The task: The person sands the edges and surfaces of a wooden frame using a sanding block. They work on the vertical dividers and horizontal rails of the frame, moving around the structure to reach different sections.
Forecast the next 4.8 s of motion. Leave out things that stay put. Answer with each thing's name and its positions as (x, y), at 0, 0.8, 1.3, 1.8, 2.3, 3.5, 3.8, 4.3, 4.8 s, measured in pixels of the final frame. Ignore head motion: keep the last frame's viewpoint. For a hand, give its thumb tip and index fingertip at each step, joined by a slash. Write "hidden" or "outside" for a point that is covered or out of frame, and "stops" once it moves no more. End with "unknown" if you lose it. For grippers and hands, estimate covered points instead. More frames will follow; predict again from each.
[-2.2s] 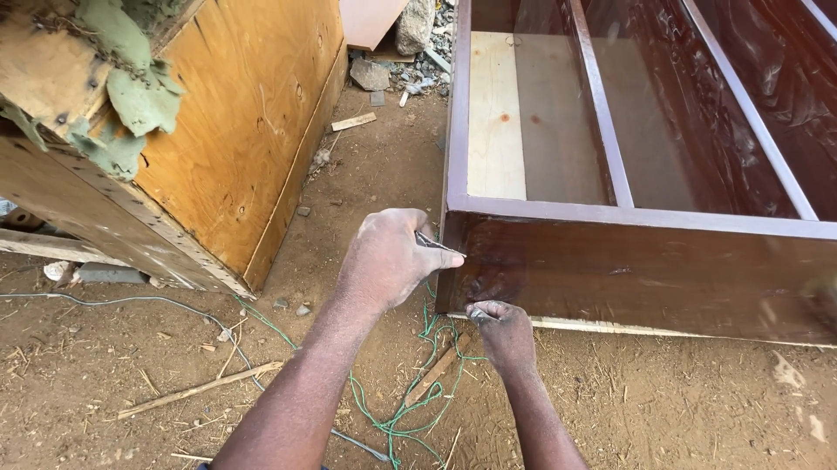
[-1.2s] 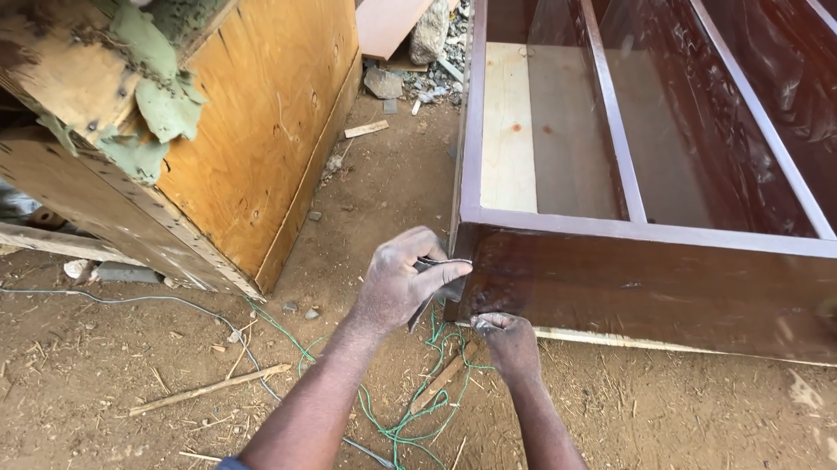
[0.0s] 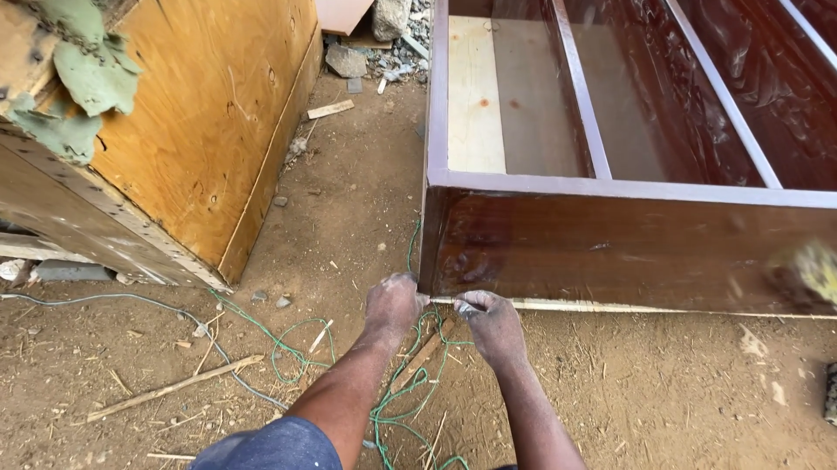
dark sandpaper sheet: hidden (381, 276) (380, 284) (419, 311) (458, 291) (490, 283) (479, 287) (427, 307) (428, 303)
left hand: (418, 301)/(415, 297) (437, 214)/(409, 217) (416, 246)/(390, 244) (450, 223)/(423, 247) (430, 242)/(405, 251) (427, 296)/(411, 294) (419, 301)/(408, 296) (412, 248)/(422, 275) (424, 235)/(432, 256)
right hand: (456, 305)/(455, 299) (455, 303)/(453, 294) (443, 302)/(441, 291) (420, 302)/(425, 304) (470, 280)/(471, 264) (468, 281)/(496, 271) (458, 287)/(477, 277) (433, 310)/(440, 310) (435, 310)/(443, 310)

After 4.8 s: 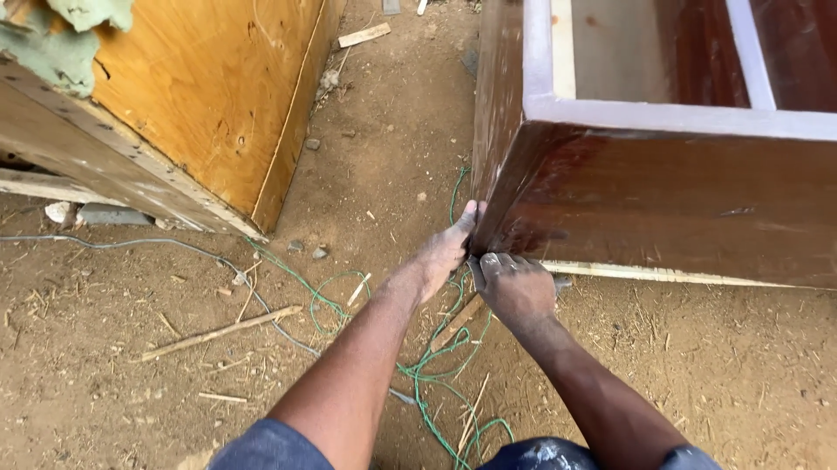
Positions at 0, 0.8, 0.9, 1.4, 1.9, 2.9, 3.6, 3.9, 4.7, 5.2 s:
dark sandpaper sheet: (479, 272) (486, 274) (481, 279) (490, 258) (507, 228) (584, 143) (575, 352) outside outside outside
left hand: (486, 198)/(489, 219) (486, 202)/(490, 228) (483, 200)/(488, 228) (484, 204)/(472, 228) (533, 88)/(557, 171) (533, 76)/(546, 127) (582, 184)/(627, 72) (702, 266)/(811, 121) (790, 51)/(728, 96) (811, 154)/(722, 153)
right hand: (487, 280)/(496, 280) (485, 270)/(499, 281) (484, 272)/(498, 281) (498, 261)/(509, 267) (512, 224)/(529, 243) (548, 108)/(572, 164) (607, 335)/(584, 327) outside outside outside

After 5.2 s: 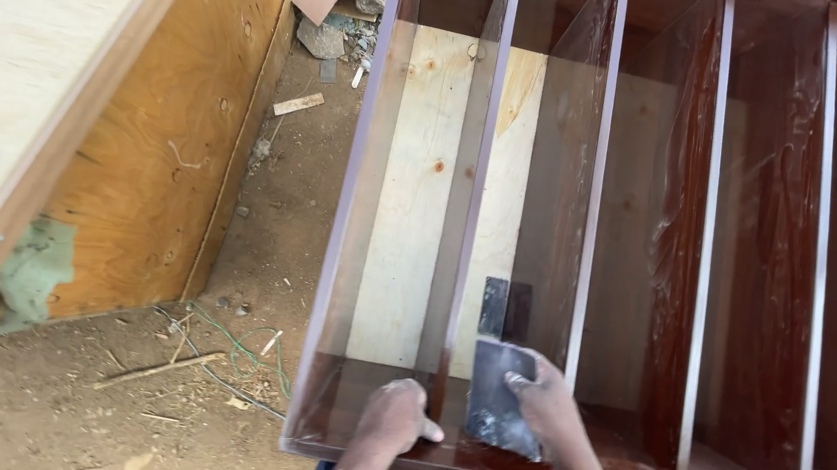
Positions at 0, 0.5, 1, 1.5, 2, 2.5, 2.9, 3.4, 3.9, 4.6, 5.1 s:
dark sandpaper sheet: (501, 397) (527, 338) (483, 255) stops
dusty gray sandpaper with purple backing: (493, 307) (493, 307) (493, 307) (489, 301) (543, 285) (527, 335) (456, 370) (465, 376) (469, 350) (476, 291) (466, 356)
left hand: (440, 440)/(414, 419) (490, 333)/(482, 325) (498, 316)/(488, 312) (491, 315)/(485, 316) (559, 315)/(528, 295) (507, 344)/(510, 359) (370, 360)/(393, 355) (395, 361)/(418, 369) (426, 382)/(428, 387) (406, 339)/(434, 365) (421, 345)/(437, 362)
right hand: (506, 374)/(502, 354) (550, 303)/(537, 300) (514, 334)/(510, 316) (502, 332)/(496, 316) (561, 293)/(566, 302) (527, 318)/(519, 315) (445, 376)/(452, 375) (440, 405)/(441, 406) (449, 373)/(460, 377) (481, 317)/(485, 323) (454, 335)/(451, 350)

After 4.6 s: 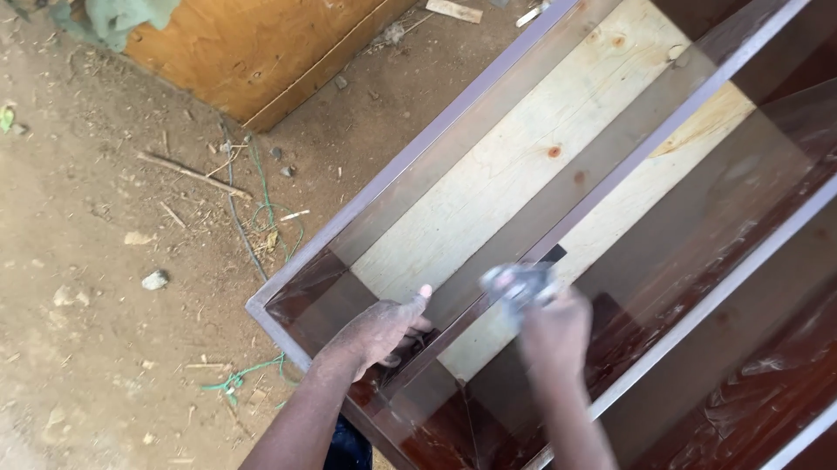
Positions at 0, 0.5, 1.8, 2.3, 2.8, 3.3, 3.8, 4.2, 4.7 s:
dusty gray sandpaper with purple backing: (521, 286) (472, 338) (493, 324) (514, 292) (514, 359) (556, 294) (695, 123) (658, 157) (646, 186)
left hand: (426, 283)/(434, 326) (437, 298)/(438, 325) (484, 241)/(495, 272) (494, 267)/(493, 274) (521, 292)/(502, 267) (616, 180)/(590, 193) (619, 135)/(597, 163) (649, 84)/(603, 150) (633, 116)/(600, 154)
right hand: (513, 313)/(514, 322) (478, 311)/(464, 323) (508, 282)/(487, 307) (496, 295)/(510, 287) (524, 344)/(512, 339) (540, 272)/(539, 283) (680, 111)/(684, 121) (669, 142)/(646, 168) unknown

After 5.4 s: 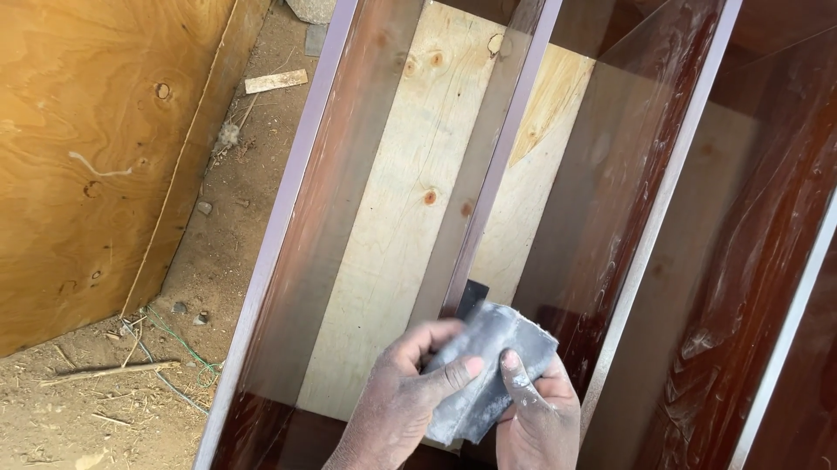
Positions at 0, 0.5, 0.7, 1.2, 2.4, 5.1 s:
dusty gray sandpaper with purple backing: (487, 369) (502, 369) (493, 376) (446, 391) (484, 250) outside
left hand: (480, 358)/(463, 321) (454, 376)/(468, 355) (458, 363)/(447, 333) (409, 352)/(418, 355) (410, 277)/(444, 274) (375, 428)/(394, 412)
right hand: (507, 353)/(518, 330) (527, 357)/(512, 336) (548, 371)/(499, 329) (441, 375)/(434, 363) (477, 223)/(478, 221) outside

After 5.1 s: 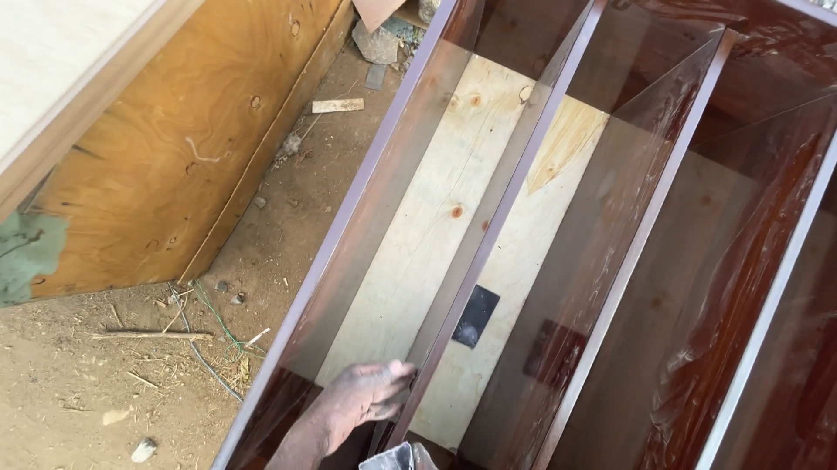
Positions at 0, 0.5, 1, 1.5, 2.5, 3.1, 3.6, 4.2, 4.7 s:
dusty gray sandpaper with purple backing: (398, 458) outside outside outside outside outside outside outside outside
left hand: (400, 371)/(413, 370) outside outside outside outside outside outside outside outside
right hand: (373, 462)/(396, 458) outside outside outside outside outside outside outside outside

